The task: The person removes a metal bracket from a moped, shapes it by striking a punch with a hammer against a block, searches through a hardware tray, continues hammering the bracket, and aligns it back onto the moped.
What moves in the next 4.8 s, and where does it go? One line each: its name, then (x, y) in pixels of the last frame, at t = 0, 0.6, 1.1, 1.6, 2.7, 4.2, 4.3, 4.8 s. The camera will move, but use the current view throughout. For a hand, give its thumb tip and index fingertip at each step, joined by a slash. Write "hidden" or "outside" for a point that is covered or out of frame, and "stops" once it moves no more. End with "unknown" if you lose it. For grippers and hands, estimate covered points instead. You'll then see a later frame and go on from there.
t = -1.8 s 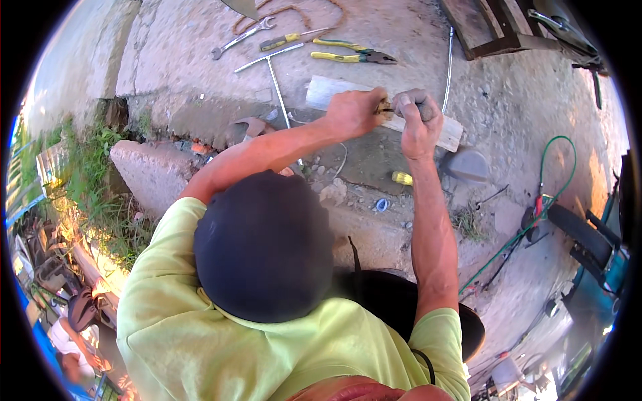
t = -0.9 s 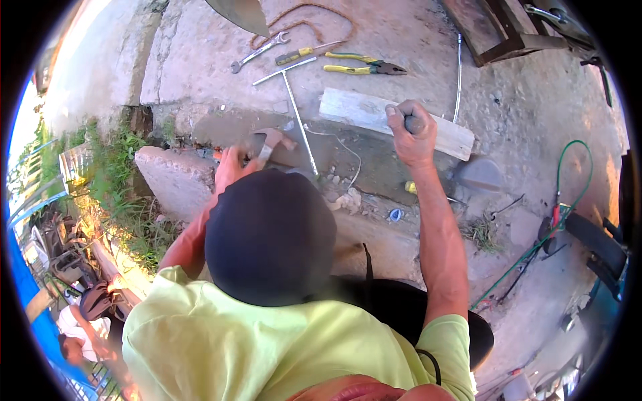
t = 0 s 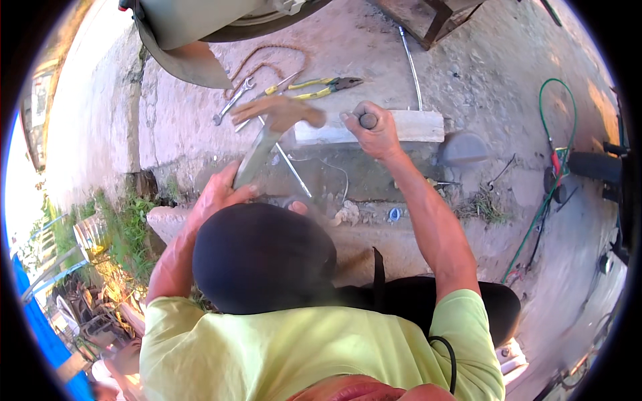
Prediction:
claw hammer: (261, 148) hidden (258, 132) (283, 185) (265, 186) (263, 183) (262, 183) (260, 153)
metal punch with dark grip: (367, 120) (362, 114) (378, 112) (409, 112) (380, 126) (376, 116) (373, 120) (355, 123)
left hand: (254, 189)/(249, 176) (111, 121)/(138, 86) (255, 169)/(250, 162) (285, 204)/(281, 197) (290, 212)/(289, 205) (279, 211)/(278, 208) (278, 210)/(277, 208) (263, 182)/(261, 166)
right hand: (342, 117)/(355, 123) (343, 116)/(355, 115) (355, 109)/(366, 115) (390, 101)/(390, 108) (383, 138)/(377, 108) (360, 117)/(366, 113) (360, 121)/(363, 114) (344, 130)/(343, 121)

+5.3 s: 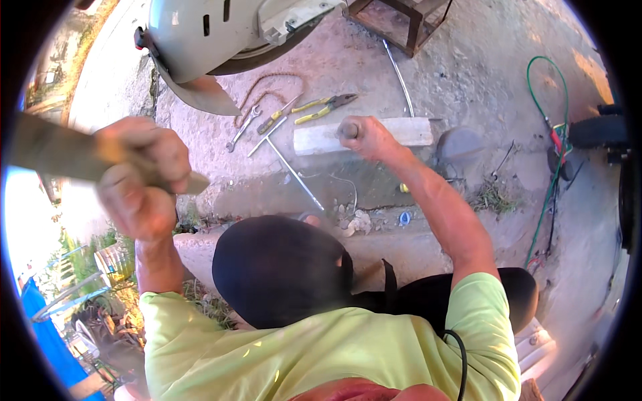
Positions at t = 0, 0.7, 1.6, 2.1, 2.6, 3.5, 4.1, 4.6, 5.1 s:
claw hammer: (55, 148) (291, 156) (247, 151) (268, 210) (265, 203) hidden hidden hidden hidden
metal punch with dark grip: (349, 130) (355, 127) (368, 111) (364, 134) (370, 122) (353, 145) (365, 145) (364, 136) (357, 141)
small metal bracket: (355, 136) (355, 136) (355, 136) (352, 136) (354, 132) (328, 154) (318, 141) (315, 137) (322, 139)
left hand: (169, 162)/(190, 136) (279, 189)/(272, 180) (262, 186)/(261, 187) (278, 231)/(275, 232) (272, 217)/(269, 215) (324, 155)/(324, 157) (316, 140)/(314, 143) (302, 137)/(301, 137) (297, 190)/(295, 188)
right hand: (341, 139)/(344, 134) (345, 139)/(346, 133) (351, 118)/(355, 118) (361, 142)/(366, 130) (355, 138)/(359, 133) (347, 163)/(351, 161) (360, 159)/(365, 156) (360, 146)/(365, 147) (353, 151)/(358, 151)

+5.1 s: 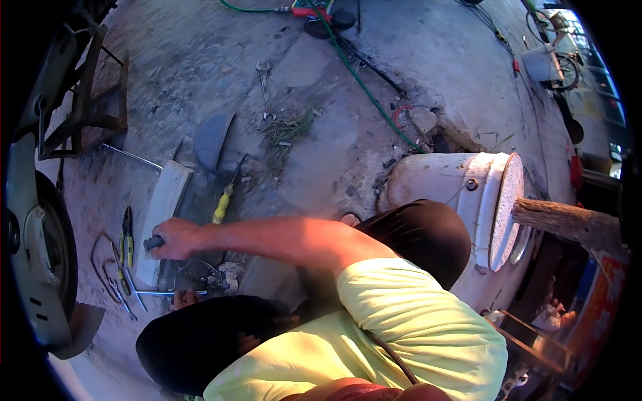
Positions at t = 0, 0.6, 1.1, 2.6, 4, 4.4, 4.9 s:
metal punch with dark grip: (154, 243) (183, 270) (187, 262) (169, 222) (154, 214) (161, 229) (160, 217)
left hand: (187, 289)/(186, 289) (176, 275)/(176, 264) (173, 271)/(176, 264) (185, 284)/(189, 282) (239, 342)/(244, 337) (238, 339)/(242, 334) (243, 336)/(247, 332)
right hand: (157, 255)/(165, 244) (199, 281)/(195, 268) (197, 270)/(199, 257) (176, 221)/(175, 207) (162, 227)/(158, 211) (171, 242)/(159, 224) (169, 229)/(156, 214)

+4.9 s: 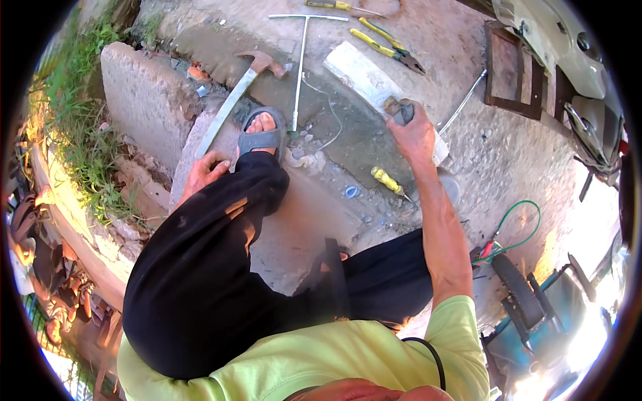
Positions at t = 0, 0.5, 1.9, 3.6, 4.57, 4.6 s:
claw hammer: (233, 100) (233, 100) (239, 90) (349, 48) (309, 26) (306, 27)
metal punch with dark grip: (404, 112) (431, 114) (409, 114) (396, 91) stops
left hand: (227, 163)/(228, 165) (222, 154)/(225, 155) (233, 114)/(224, 102) (322, 111)/(306, 84) (289, 110)/(290, 97) (290, 107)/(289, 98)
right hand: (389, 118)/(405, 105) (420, 105)/(421, 95) (391, 104)/(389, 94) (378, 94)/(378, 82) (386, 89)/(387, 78) (385, 89)/(386, 78)

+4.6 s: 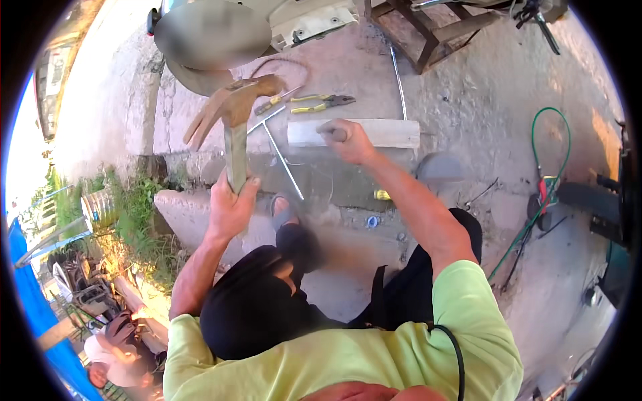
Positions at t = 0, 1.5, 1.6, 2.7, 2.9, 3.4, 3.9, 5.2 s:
claw hammer: (236, 145) (262, 210) (258, 214) (267, 242) (267, 242) hidden hidden hidden
metal punch with dark grip: (336, 133) (378, 136) (374, 138) (308, 211) (200, 290) outside outside outside
small metal bracket: hidden hidden hidden (282, 218) (194, 287) outside outside outside
left hand: (255, 188)/(254, 184) (268, 238)/(269, 238) (266, 243)/(267, 243) outside outside outside outside outside
right hand: (324, 136)/(320, 129) (369, 145)/(373, 135) (370, 149)/(373, 138) (284, 234)/(290, 220) (196, 293)/(198, 288) outside outside outside

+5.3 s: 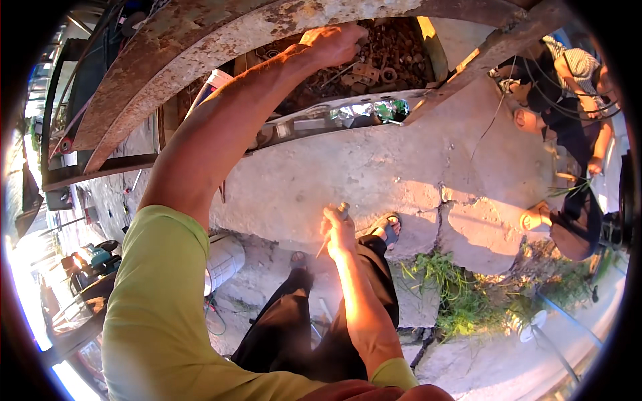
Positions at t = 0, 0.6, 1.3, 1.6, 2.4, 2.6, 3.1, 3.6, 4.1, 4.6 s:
metal punch with dark grip: (334, 225) (332, 222) (333, 221) (329, 220) (333, 220) (333, 220) (337, 219) (337, 218) (335, 217) (334, 209)
small metal bracket: (336, 210) (335, 208) (336, 207) (331, 205) (334, 204) (334, 203) (335, 202) (332, 201) (331, 200) (329, 191)
small metal nut: hidden hidden hidden hidden hidden hidden hidden (288, 50) (278, 78) (304, 187)
left hand: (358, 50)/(362, 40) (335, 45)/(331, 37) (360, 43)/(365, 35) (296, 26)/(299, 31) (338, 50)/(339, 43) (328, 41)/(327, 35) (290, 29)/(291, 43) (286, 52)/(277, 68) (273, 85)/(279, 72) (303, 196)/(308, 185)
right hand: (326, 210)/(328, 209) (327, 205)/(327, 210) (328, 205)/(327, 208) (321, 205)/(324, 202) (328, 204)/(328, 206) (329, 203)/(328, 205) (332, 201)/(331, 204) (330, 202)/(331, 206) (330, 201)/(331, 204) (331, 194)/(329, 196)

